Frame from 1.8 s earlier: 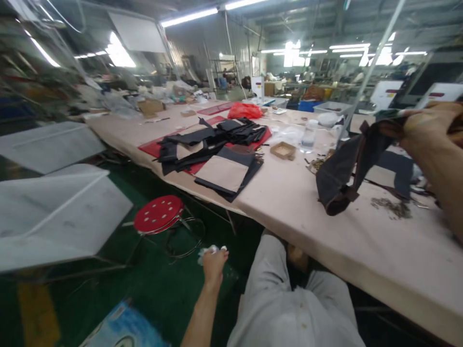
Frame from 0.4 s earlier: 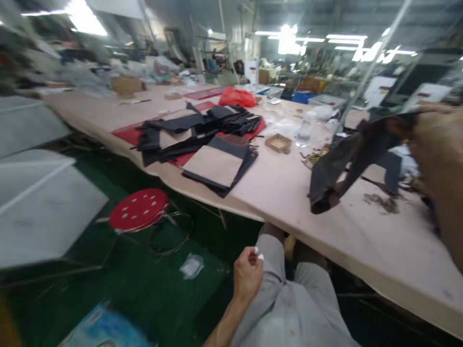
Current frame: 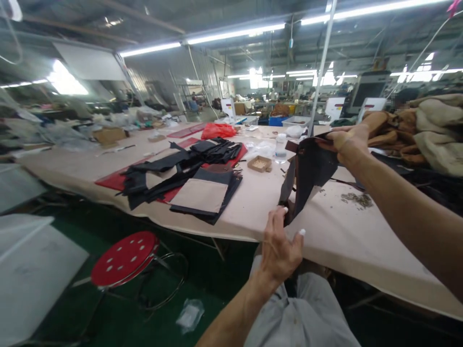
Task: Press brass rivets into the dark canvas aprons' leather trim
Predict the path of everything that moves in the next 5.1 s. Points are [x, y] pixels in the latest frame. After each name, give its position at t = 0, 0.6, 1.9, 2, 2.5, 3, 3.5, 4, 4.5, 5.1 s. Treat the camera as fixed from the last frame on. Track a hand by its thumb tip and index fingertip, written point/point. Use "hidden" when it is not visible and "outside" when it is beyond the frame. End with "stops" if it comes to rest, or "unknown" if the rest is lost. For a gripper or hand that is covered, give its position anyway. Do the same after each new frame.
dark canvas apron with brown leather trim and beige pocket: [308, 173] [316, 191] [330, 229] [317, 241] [302, 243] [303, 233] [304, 240] [300, 244] [308, 239] [312, 229]
left hand: [300, 231]/[290, 209] [255, 200]/[251, 197] [253, 188]/[255, 186] [256, 189]/[257, 188] [278, 211]/[279, 206] [291, 210]/[290, 199] [295, 213]/[296, 213] [305, 215]/[304, 215] [309, 208]/[303, 207] [328, 215]/[320, 215]

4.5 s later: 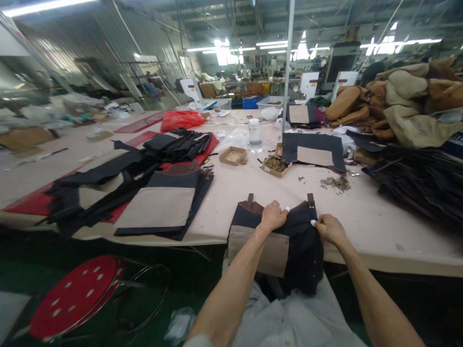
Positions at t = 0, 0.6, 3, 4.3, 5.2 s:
dark canvas apron with brown leather trim and beige pocket: [288, 245] [290, 241] [269, 243] [279, 263] [284, 262]
left hand: [287, 210]/[281, 209] [306, 223]/[298, 221] [227, 202]/[227, 197] [259, 216]/[265, 214] [256, 217]/[259, 216]
right hand: [315, 223]/[319, 229] [318, 224]/[322, 229] [296, 214]/[297, 207] [282, 215]/[278, 217] [291, 217]/[287, 218]

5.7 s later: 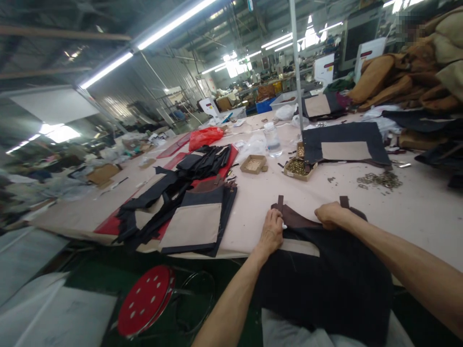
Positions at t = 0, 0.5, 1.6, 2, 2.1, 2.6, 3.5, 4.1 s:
dark canvas apron with brown leather trim and beige pocket: [326, 277] [316, 258] [315, 253] [315, 253] [315, 253] [314, 267] [312, 258] [313, 270]
left hand: [282, 226]/[287, 222] [285, 217]/[289, 209] [282, 215]/[285, 208] [282, 217]/[284, 211] [282, 219]/[285, 213] [280, 225]/[284, 219] [277, 221]/[282, 215] [279, 225]/[284, 219]
right hand: [325, 226]/[324, 221] [361, 180]/[359, 177] [331, 176]/[331, 174] [313, 179]/[314, 180] [301, 185]/[302, 188] [283, 208]/[282, 209] [281, 207]/[280, 204] [283, 211]/[283, 206]

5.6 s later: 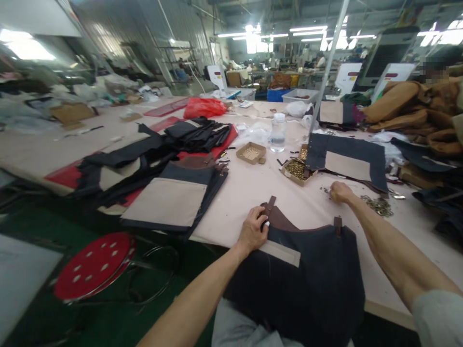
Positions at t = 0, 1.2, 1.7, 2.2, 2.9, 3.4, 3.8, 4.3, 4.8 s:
dark canvas apron with brown leather trim and beige pocket: [301, 275] [290, 283] [293, 283] [291, 280] [293, 282] [295, 282] [294, 281] [295, 283] [295, 285]
right hand: [329, 190]/[330, 193] [266, 211]/[268, 211] [269, 210]/[268, 211] [268, 213]/[268, 211] [270, 210]/[271, 212] [269, 212]/[268, 213] stops

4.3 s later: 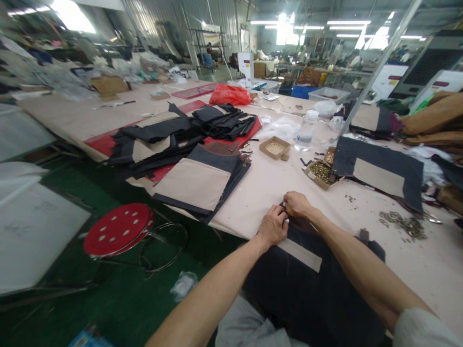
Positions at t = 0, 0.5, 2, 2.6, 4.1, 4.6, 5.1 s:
dark canvas apron with brown leather trim and beige pocket: [313, 283] [311, 285] [308, 271] [332, 287] hidden hidden outside
left hand: [286, 222]/[290, 221] [286, 223]/[289, 221] [289, 215]/[295, 214] [328, 229]/[329, 218] unknown
right hand: [288, 205]/[288, 206] [291, 207]/[290, 207] [305, 202]/[306, 198] [391, 284]/[391, 271] [376, 229]/[370, 222] [379, 231]/[375, 225] [374, 240]/[391, 262]

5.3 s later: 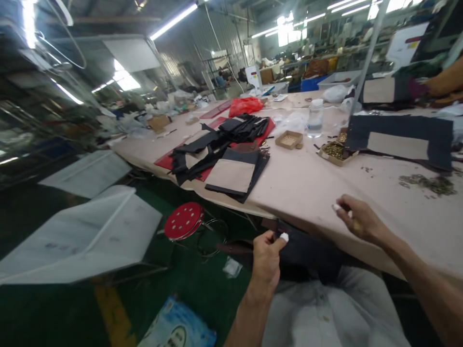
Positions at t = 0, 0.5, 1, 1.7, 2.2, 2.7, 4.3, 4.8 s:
dark canvas apron with brown leather trim and beige pocket: [298, 255] [291, 256] [297, 246] [306, 237] [301, 237] [296, 237] hidden hidden
small brass rivet: [333, 206] [292, 232] [299, 229] [296, 221] [290, 221] [285, 221] hidden hidden
left hand: [290, 237]/[285, 244] [293, 239]/[291, 241] [298, 236]/[297, 236] [296, 226]/[291, 225] unknown
right hand: [338, 208]/[342, 210] [301, 235]/[298, 235] [306, 231]/[305, 230] [335, 187]/[336, 189] [370, 170]/[369, 169] [373, 172]/[374, 171] unknown

